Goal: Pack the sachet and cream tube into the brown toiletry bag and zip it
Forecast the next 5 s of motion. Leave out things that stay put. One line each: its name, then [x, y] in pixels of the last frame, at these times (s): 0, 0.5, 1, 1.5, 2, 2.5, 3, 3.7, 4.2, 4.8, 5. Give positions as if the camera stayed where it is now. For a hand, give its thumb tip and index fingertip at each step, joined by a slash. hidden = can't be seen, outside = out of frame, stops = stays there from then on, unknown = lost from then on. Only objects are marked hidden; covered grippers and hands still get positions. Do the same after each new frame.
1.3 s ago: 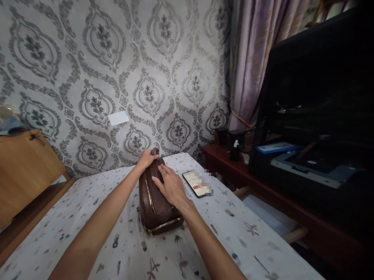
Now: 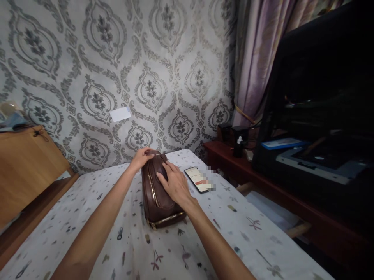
left hand: [155, 156]/[155, 154] [147, 157]/[146, 159] [148, 161]/[149, 161] [162, 159]/[165, 159] [156, 157]/[160, 158] [156, 158]/[161, 159] [155, 159]/[160, 160] [155, 159]/[160, 161] [162, 158]/[163, 157] [162, 154]/[160, 157] [163, 155]/[161, 157]
right hand: [159, 172]/[163, 162] [159, 173]/[162, 164] [159, 173]/[162, 164] [169, 172]/[164, 168] [162, 167]/[165, 161] [158, 167]/[164, 166] [165, 168]/[165, 172] [156, 168]/[159, 166] [162, 168]/[164, 172] [167, 177]/[164, 167] [167, 178]/[164, 168]

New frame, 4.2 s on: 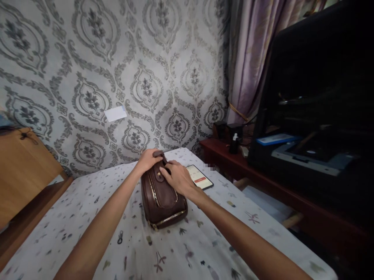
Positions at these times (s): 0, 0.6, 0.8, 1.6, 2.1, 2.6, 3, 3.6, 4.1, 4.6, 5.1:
left hand: [161, 158]/[162, 157] [161, 154]/[159, 157] [161, 154]/[159, 156] [165, 159]/[160, 159] [150, 161]/[147, 161] [149, 160]/[147, 166] [151, 163]/[147, 170] [165, 159]/[161, 153] [166, 159]/[160, 160] [167, 163]/[162, 164] [159, 165]/[155, 163]
right hand: [162, 168]/[164, 171] [167, 177]/[163, 167] [167, 178]/[163, 168] [169, 179]/[162, 169] [170, 185]/[164, 173] [170, 186]/[163, 173] [170, 185]/[164, 173] [171, 188]/[164, 174] [170, 186]/[164, 174] [170, 185]/[165, 174] [170, 190]/[165, 179]

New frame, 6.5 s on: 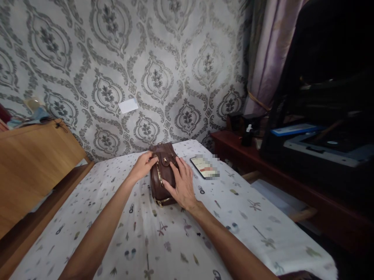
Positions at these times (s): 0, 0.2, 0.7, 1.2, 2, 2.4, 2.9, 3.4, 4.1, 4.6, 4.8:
left hand: [158, 158]/[158, 161] [159, 157]/[159, 157] [173, 152]/[170, 153] [174, 155]/[169, 158] [155, 161]/[156, 160] [158, 160]/[156, 160] [157, 159]/[155, 159] [156, 161]/[154, 161] [162, 167]/[163, 160] [172, 158]/[171, 161] [173, 158]/[170, 161]
right hand: [164, 179]/[169, 163] [173, 174]/[172, 162] [179, 169]/[177, 163] [181, 168]/[177, 159] [166, 185]/[177, 161] [165, 185]/[177, 161] [164, 183]/[177, 162] [164, 181]/[177, 162] [165, 182]/[177, 162] [177, 183]/[177, 175] [174, 182]/[175, 175]

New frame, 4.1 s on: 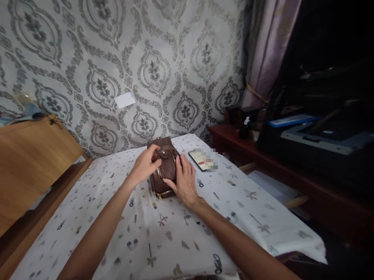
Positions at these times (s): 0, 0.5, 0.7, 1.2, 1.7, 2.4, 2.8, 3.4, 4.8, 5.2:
left hand: [161, 161]/[162, 153] [171, 151]/[170, 155] [172, 151]/[169, 155] [171, 152]/[170, 153] [172, 155]/[170, 155] [171, 160]/[172, 159] [158, 159]/[156, 162] [157, 163]/[156, 162] [158, 168]/[154, 173] [171, 164]/[176, 155]
right hand: [165, 176]/[176, 156] [176, 176]/[176, 168] [173, 175]/[174, 168] [169, 179]/[174, 168] [168, 176]/[173, 168] [169, 179]/[174, 167] [165, 180]/[174, 167] [164, 178]/[173, 165] [166, 178]/[173, 165] [170, 178]/[180, 164]

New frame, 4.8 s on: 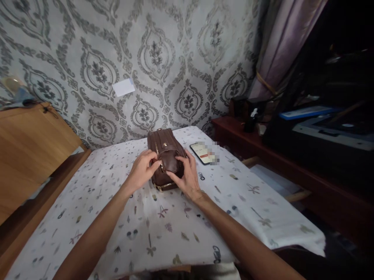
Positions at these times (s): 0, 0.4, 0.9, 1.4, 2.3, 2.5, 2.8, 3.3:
left hand: [159, 161]/[155, 166] [173, 157]/[179, 148] [177, 150]/[177, 153] [177, 151]/[176, 153] [177, 153]/[174, 158] [178, 153]/[171, 158] [178, 152]/[170, 158] [178, 155]/[174, 160]
right hand: [167, 171]/[175, 158] [172, 171]/[182, 157] [172, 171]/[181, 157] [171, 172]/[180, 157] [175, 170]/[180, 157] [183, 164]/[181, 157] [182, 165]/[181, 158] [174, 170]/[180, 157]

